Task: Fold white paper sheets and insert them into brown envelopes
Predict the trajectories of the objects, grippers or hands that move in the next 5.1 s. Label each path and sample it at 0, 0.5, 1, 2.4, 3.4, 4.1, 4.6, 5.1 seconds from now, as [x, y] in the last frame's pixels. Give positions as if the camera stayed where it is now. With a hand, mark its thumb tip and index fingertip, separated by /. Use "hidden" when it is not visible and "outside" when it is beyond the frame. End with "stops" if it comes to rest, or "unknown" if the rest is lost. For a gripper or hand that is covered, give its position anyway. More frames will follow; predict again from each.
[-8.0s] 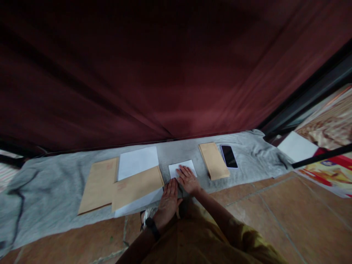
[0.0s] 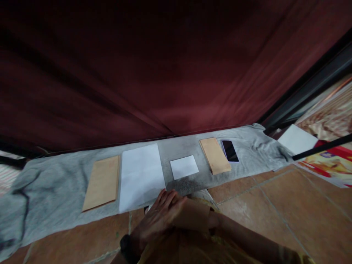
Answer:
folded white paper: [184, 167] [184, 167] [184, 167] [183, 166] [182, 174] [183, 175] [181, 173] [182, 175]
brown envelope: [190, 214] [188, 212] [176, 198] [153, 185] [154, 185] [155, 185] [164, 185] [167, 184]
left hand: [168, 218]/[184, 200] [170, 215]/[182, 196] [164, 209]/[170, 184] [143, 198]/[143, 178] [147, 196]/[144, 176] [147, 195]/[145, 176] [156, 195]/[154, 175] [159, 194]/[159, 174]

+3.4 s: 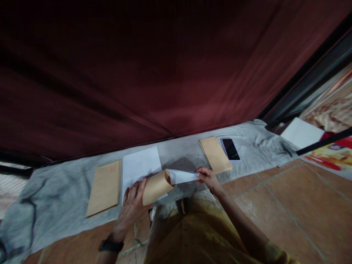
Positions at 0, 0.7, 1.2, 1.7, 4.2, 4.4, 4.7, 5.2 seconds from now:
brown envelope: [155, 188] [155, 188] [164, 187] [168, 186] [181, 161] stops
left hand: [148, 200]/[144, 180] [149, 198]/[145, 180] [157, 198]/[154, 178] [160, 197]/[159, 177] [180, 179]/[177, 176] unknown
right hand: [196, 175]/[196, 174] [196, 177]/[196, 179] [182, 182]/[183, 186] [182, 184]/[181, 185] [193, 177]/[193, 170] [191, 182]/[185, 175] [191, 183]/[185, 177] [189, 178]/[187, 177]

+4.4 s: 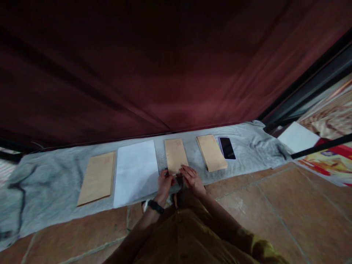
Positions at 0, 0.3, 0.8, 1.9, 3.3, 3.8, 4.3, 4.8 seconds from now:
right hand: [185, 177]/[180, 170] [185, 179]/[180, 172] [184, 173]/[181, 173] [181, 183]/[179, 172] [183, 183]/[181, 172] [189, 181]/[187, 171] stops

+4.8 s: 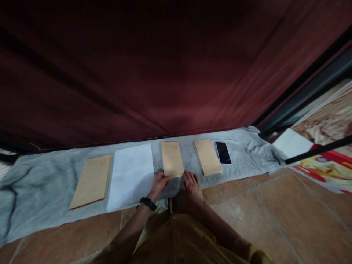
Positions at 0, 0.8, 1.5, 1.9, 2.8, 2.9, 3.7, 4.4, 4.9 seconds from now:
brown envelope: [172, 159] [174, 156] [183, 157] [173, 158] [174, 160] [175, 163] [175, 164] [173, 162] [173, 162]
left hand: [171, 176]/[168, 178] [173, 177]/[171, 176] [175, 177]/[173, 177] [172, 179]/[171, 180] [175, 180]/[174, 179] [174, 180]/[172, 182] [172, 180]/[169, 180] [167, 179]/[166, 176] [182, 167]/[181, 158]
right hand: [185, 184]/[183, 174] [181, 179]/[180, 171] [182, 177]/[183, 176] [182, 176]/[183, 177] unknown

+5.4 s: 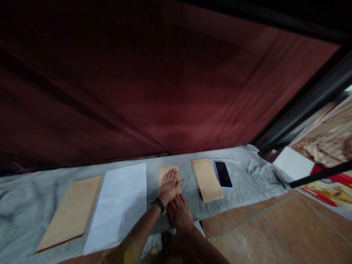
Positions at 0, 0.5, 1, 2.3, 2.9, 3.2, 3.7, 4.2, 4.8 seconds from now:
left hand: [179, 183]/[178, 172] [173, 182]/[172, 172] [171, 201]/[168, 189] [174, 228]/[173, 212] [171, 228]/[172, 212] [169, 231]/[166, 214] [171, 230]/[169, 214] [163, 217]/[164, 209] [173, 213]/[170, 202]
right hand: [168, 210]/[166, 201] [168, 209]/[167, 198] [170, 208]/[168, 197] [186, 208]/[181, 197] [178, 226]/[176, 212] [181, 225]/[179, 211] [177, 225]/[175, 211] [178, 225]/[177, 211] [180, 217]/[176, 208]

